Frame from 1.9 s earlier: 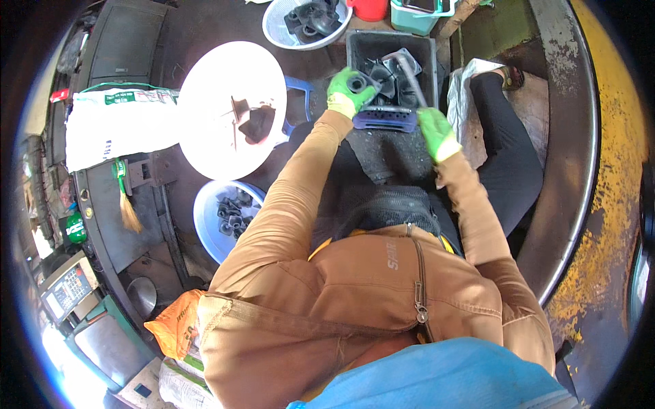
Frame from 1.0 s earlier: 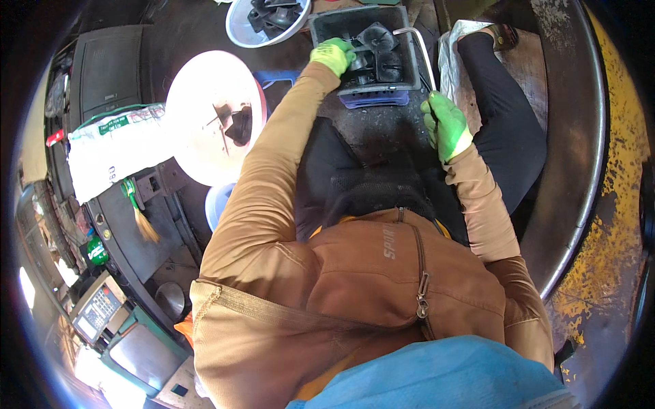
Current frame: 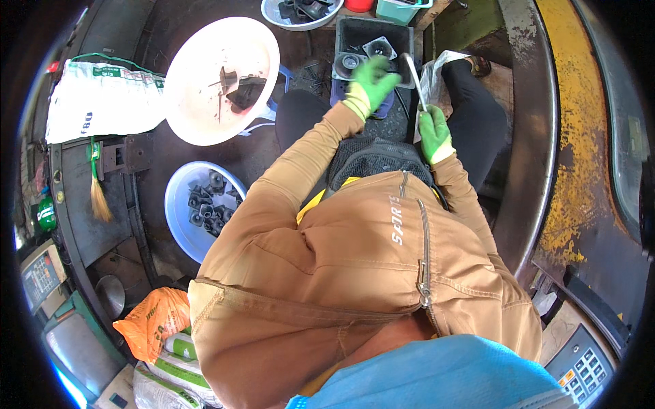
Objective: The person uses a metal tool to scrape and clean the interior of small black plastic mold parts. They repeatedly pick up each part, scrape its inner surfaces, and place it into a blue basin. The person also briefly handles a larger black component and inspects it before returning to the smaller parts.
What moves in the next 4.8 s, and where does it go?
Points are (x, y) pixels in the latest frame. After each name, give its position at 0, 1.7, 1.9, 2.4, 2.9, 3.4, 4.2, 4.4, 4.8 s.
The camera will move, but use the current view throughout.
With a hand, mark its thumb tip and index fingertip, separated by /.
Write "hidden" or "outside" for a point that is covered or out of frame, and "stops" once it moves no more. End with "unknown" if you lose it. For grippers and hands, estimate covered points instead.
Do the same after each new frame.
L-shaped metal rod tool: (418, 87) (317, 89) (309, 53) (337, 46) (356, 47) hidden hidden hidden (355, 80)
left hand: (389, 79)/(388, 66) (294, 51)/(298, 59) (286, 14)/(292, 39) outside/(340, 14) (356, 0)/(367, 12) (529, 21)/(527, 25) (216, 93)/(210, 97) (221, 88)/(216, 84) (364, 51)/(374, 56)

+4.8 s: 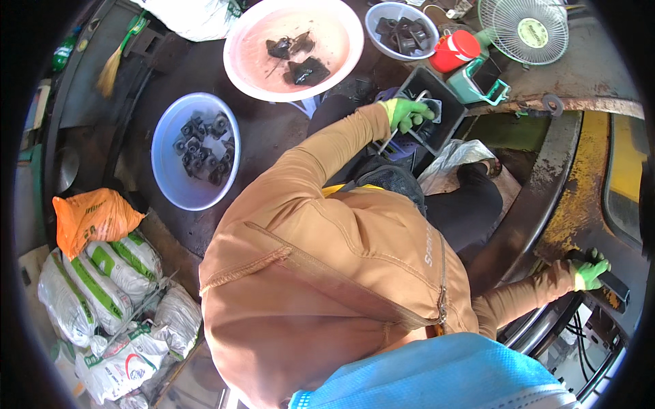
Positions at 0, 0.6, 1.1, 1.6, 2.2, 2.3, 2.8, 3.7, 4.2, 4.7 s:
L-shaped metal rod tool: (401, 125) (385, 124) (380, 122) (371, 117) (365, 120) (365, 120) (366, 120) (365, 120) (366, 121) (382, 115)
yellow sliding machine door: (609, 204) (583, 253) (572, 285) (579, 285) (585, 283) stops
left hand: (424, 109)/(428, 116) (398, 119)/(404, 124) (393, 117)/(396, 120) (384, 112)/(387, 116) (378, 112)/(378, 116) (379, 112)/(379, 117) (380, 111)/(379, 116) (379, 110)/(379, 116) (380, 111)/(380, 116) (395, 109)/(399, 109)
right hand: (604, 259)/(604, 262) (549, 354)/(550, 366) (524, 374)/(521, 395) (522, 374)/(517, 400) (522, 369)/(518, 393) (522, 369)/(518, 393) (520, 376)/(518, 390) (519, 370)/(517, 392) (519, 371)/(518, 391) (536, 358)/(530, 390)

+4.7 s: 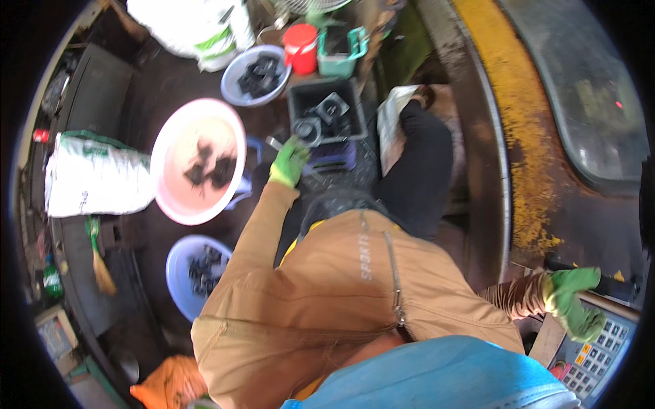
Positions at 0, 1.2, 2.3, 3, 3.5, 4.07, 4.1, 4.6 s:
L-shaped metal rod tool: (290, 156) (327, 141) (327, 144) (325, 143) (326, 144) (329, 139) (326, 144) (350, 114)
black plastic horn-shaped part: (306, 131) (311, 133) (312, 133) (310, 132) (311, 132) (311, 136) (311, 136) (285, 115)
left hand: (292, 143)/(299, 138) (319, 132)/(309, 125) (322, 135)/(311, 126) (319, 135)/(307, 124) (322, 135)/(311, 126) (322, 139)/(310, 127) (321, 139)/(309, 127) (300, 109)/(287, 109)
right hand: (593, 245)/(610, 285) (338, 156)/(339, 164) (338, 155)/(342, 157) (336, 156)/(340, 156) (339, 154)/(345, 159) (338, 155)/(345, 160) (338, 155)/(344, 160) (360, 145)/(359, 143)

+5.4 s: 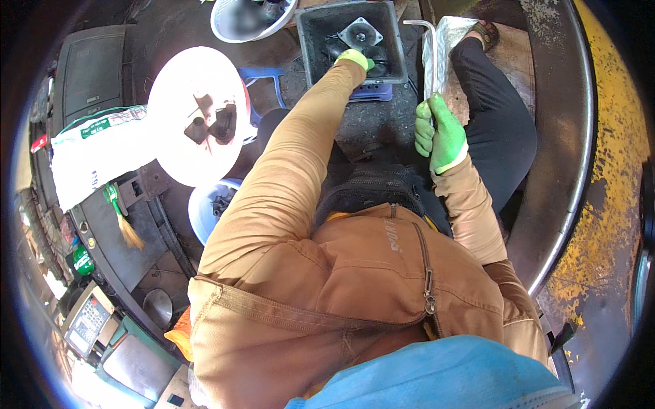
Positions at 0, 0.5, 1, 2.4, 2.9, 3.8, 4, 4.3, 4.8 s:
L-shaped metal rod tool: (435, 61) (356, 70) (344, 78) (350, 71) (349, 70) (350, 74) stops
black plastic horn-shaped part: (372, 61) (309, 69) (324, 62) (329, 64) stops
left hand: (371, 61)/(361, 57) (311, 87)/(317, 82) (336, 74)/(313, 55) (344, 68)/(328, 53) (338, 64)/(327, 51) (345, 70)/(328, 54) stops
right hand: (435, 95)/(424, 114) (369, 93)/(371, 99) (359, 95)/(369, 98) (362, 98)/(369, 99) stops

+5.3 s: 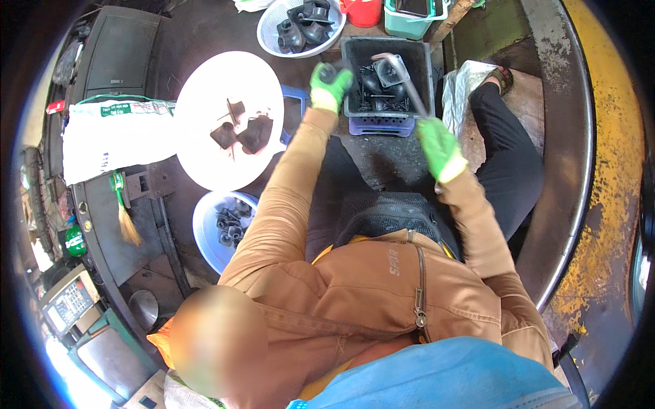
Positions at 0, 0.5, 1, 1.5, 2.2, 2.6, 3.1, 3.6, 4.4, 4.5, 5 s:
L-shaped metal rod tool: (411, 92) (483, 96) (468, 96) (465, 95) (466, 94) (463, 97) (471, 94) (472, 96) (474, 90) (497, 98) (575, 282)
black plastic horn-shaped part: (390, 71) (390, 71) (390, 71) (390, 71) (390, 56) (382, 39) (401, 52) (435, 114) (435, 116) (446, 132) (538, 271)
left hand: (349, 74)/(329, 63) (362, 60)/(365, 56) (397, 87)/(393, 79) (375, 73)/(369, 72) (373, 57)/(372, 52) (369, 61)/(374, 46) (378, 58)/(376, 52) (422, 122)/(420, 97) (428, 123)/(415, 102) (432, 134)/(430, 110) (392, 150)/(391, 150)
right hand: (420, 133)/(419, 128) (475, 131)/(465, 145) (462, 132)/(456, 147) (459, 128)/(450, 142) (461, 125)/(453, 138) (457, 123)/(449, 137) (453, 111)/(446, 115) (451, 116)/(446, 104) (445, 129)/(447, 107) (459, 137)/(458, 114) (547, 290)/(554, 264)

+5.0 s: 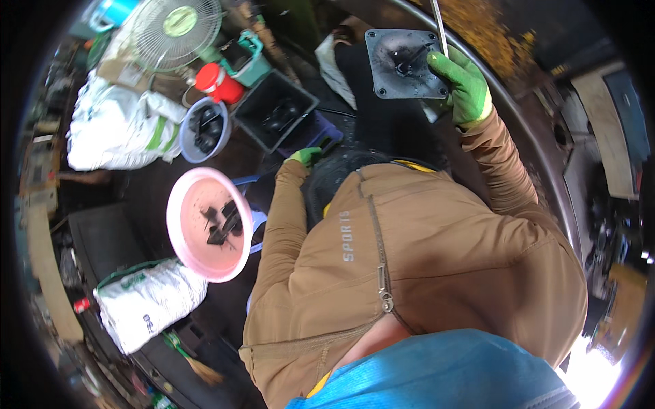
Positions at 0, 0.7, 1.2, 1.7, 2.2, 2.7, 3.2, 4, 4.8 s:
L-shaped metal rod tool: (440, 28) hidden (628, 221) (573, 147) (280, 42) (322, 47) (322, 53) (313, 60) (311, 63)
black plastic horn-shaped part: (406, 63) hidden (604, 221) hidden hidden hidden hidden hidden hidden
black plastic horn-shaped part: hidden hidden hidden hidden hidden hidden (283, 124) (259, 110) (255, 112)
left hand: (319, 146)/(320, 148) (315, 142)/(317, 144) (314, 142)/(316, 145) (309, 146)/(311, 148) (293, 138)/(299, 139) (285, 121)/(277, 117) (285, 129)/(277, 121) (252, 112)/(264, 105) (250, 112)/(264, 107)

